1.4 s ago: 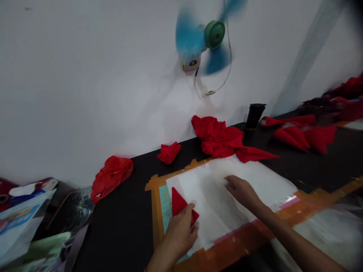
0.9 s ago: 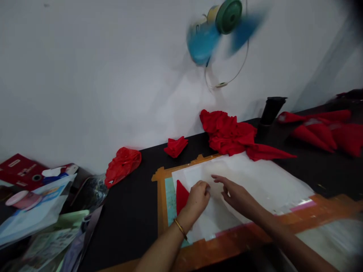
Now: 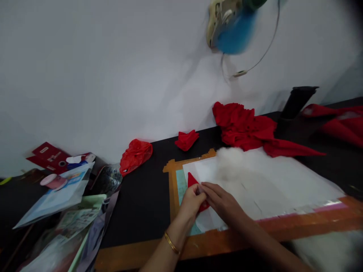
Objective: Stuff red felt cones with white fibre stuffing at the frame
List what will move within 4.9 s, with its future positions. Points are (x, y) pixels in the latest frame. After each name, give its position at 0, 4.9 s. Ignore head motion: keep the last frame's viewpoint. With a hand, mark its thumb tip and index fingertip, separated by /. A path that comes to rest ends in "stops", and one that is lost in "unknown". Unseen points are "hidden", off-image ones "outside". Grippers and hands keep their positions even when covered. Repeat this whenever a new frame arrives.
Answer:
red felt cone: (197, 193) (192, 222)
left hand: (209, 193)/(205, 192) (198, 203)/(196, 192)

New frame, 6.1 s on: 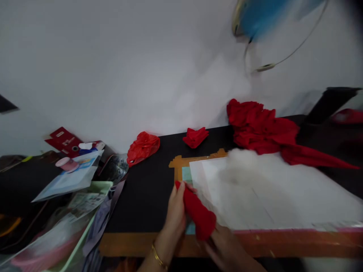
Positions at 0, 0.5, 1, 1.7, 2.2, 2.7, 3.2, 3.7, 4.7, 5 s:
red felt cone: (198, 212) (202, 190) stops
wad of white fibre stuffing: hidden (237, 173) (234, 174) (211, 170) (218, 181) (218, 181) (217, 182) (217, 181) (224, 182) (230, 186)
left hand: (187, 183)/(188, 186) (229, 189)/(232, 172) (223, 181)/(229, 179) (208, 173)/(208, 173) (214, 179)/(212, 184) (211, 180)/(210, 185) (207, 182)/(207, 184) (205, 181)/(206, 178) (216, 191)/(216, 171) (223, 193)/(228, 188)
right hand: (202, 236)/(193, 227) (250, 176)/(244, 167) (247, 178)/(233, 166) (232, 175)/(227, 157) (228, 184)/(224, 173) (228, 182)/(225, 169) (231, 178)/(228, 167) (233, 179)/(229, 171) (241, 184)/(240, 173) (234, 190)/(234, 193)

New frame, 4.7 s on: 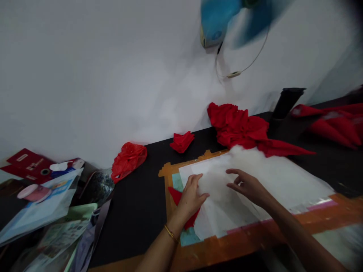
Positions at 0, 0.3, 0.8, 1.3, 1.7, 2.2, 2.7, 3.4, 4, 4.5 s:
red felt cone: (181, 202) (181, 202) (181, 202) (181, 202) (181, 202) (181, 202) (181, 202) (181, 202) (181, 202) (186, 213)
wad of white fibre stuffing: (212, 185) (218, 187) (213, 186) (213, 186) (211, 186) (212, 187) (211, 189) (214, 190) (210, 193) (219, 197)
left hand: (207, 195)/(204, 174) (213, 194)/(217, 189) (207, 185)/(206, 182) (211, 193)/(211, 193) (209, 185)/(208, 188) (204, 191)/(205, 194) (205, 188)/(205, 181) (215, 203)/(219, 202) (210, 198)/(209, 195) (196, 221)/(192, 203)
right hand: (228, 184)/(226, 173) (223, 190)/(223, 193) (225, 183)/(225, 182) (222, 191)/(217, 183) (219, 195)/(214, 177) (222, 192)/(218, 179) (223, 188)/(219, 183) (225, 187)/(221, 179) (213, 198)/(209, 182) (224, 195)/(215, 187)

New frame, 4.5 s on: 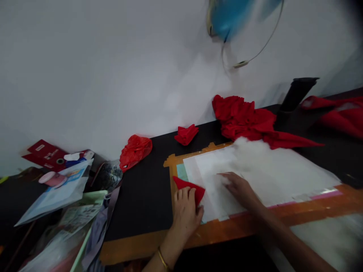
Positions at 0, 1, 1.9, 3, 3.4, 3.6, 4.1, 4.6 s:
red felt cone: (191, 190) (207, 179) hidden (184, 177) (193, 175) (195, 173) (193, 176) (186, 178)
wad of white fibre stuffing: (221, 185) (219, 207) (195, 189) (189, 185) hidden hidden hidden (186, 194)
left hand: (199, 206)/(196, 190) (210, 205)/(215, 199) unknown
right hand: (226, 184)/(218, 176) (206, 193)/(204, 193) (195, 196)/(193, 182) (198, 193)/(188, 183) (194, 194)/(188, 183) (193, 190)/(189, 186) (190, 189)/(185, 182) (191, 191)/(184, 189)

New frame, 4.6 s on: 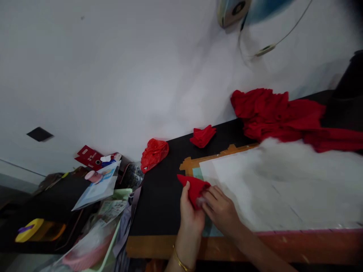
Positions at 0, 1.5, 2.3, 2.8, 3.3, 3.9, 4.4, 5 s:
red felt cone: (195, 189) (207, 207) (210, 209) (197, 200) (189, 197) (191, 199) (197, 203) (201, 197)
left hand: (190, 182)/(195, 182) (205, 191)/(193, 179) (209, 197)/(200, 187) (184, 185)/(187, 182) (179, 185)/(188, 185) (180, 186)/(189, 185) (182, 183)/(197, 183) (190, 183)/(197, 183)

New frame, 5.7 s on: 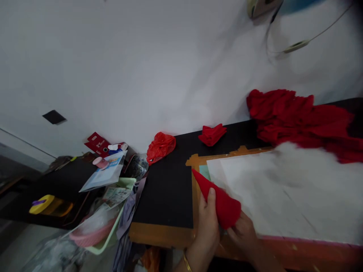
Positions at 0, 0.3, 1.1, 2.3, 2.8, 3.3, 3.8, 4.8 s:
red felt cone: (220, 202) (221, 203) (217, 202) (219, 205) (205, 191) (216, 194) (213, 191) (211, 194)
left hand: (211, 188)/(207, 181) (215, 194)/(208, 185) (202, 183)/(207, 177) (211, 191)/(218, 190) (191, 180)/(197, 178) (212, 192)/(207, 184) (210, 189)/(211, 184) (206, 190)/(202, 181)

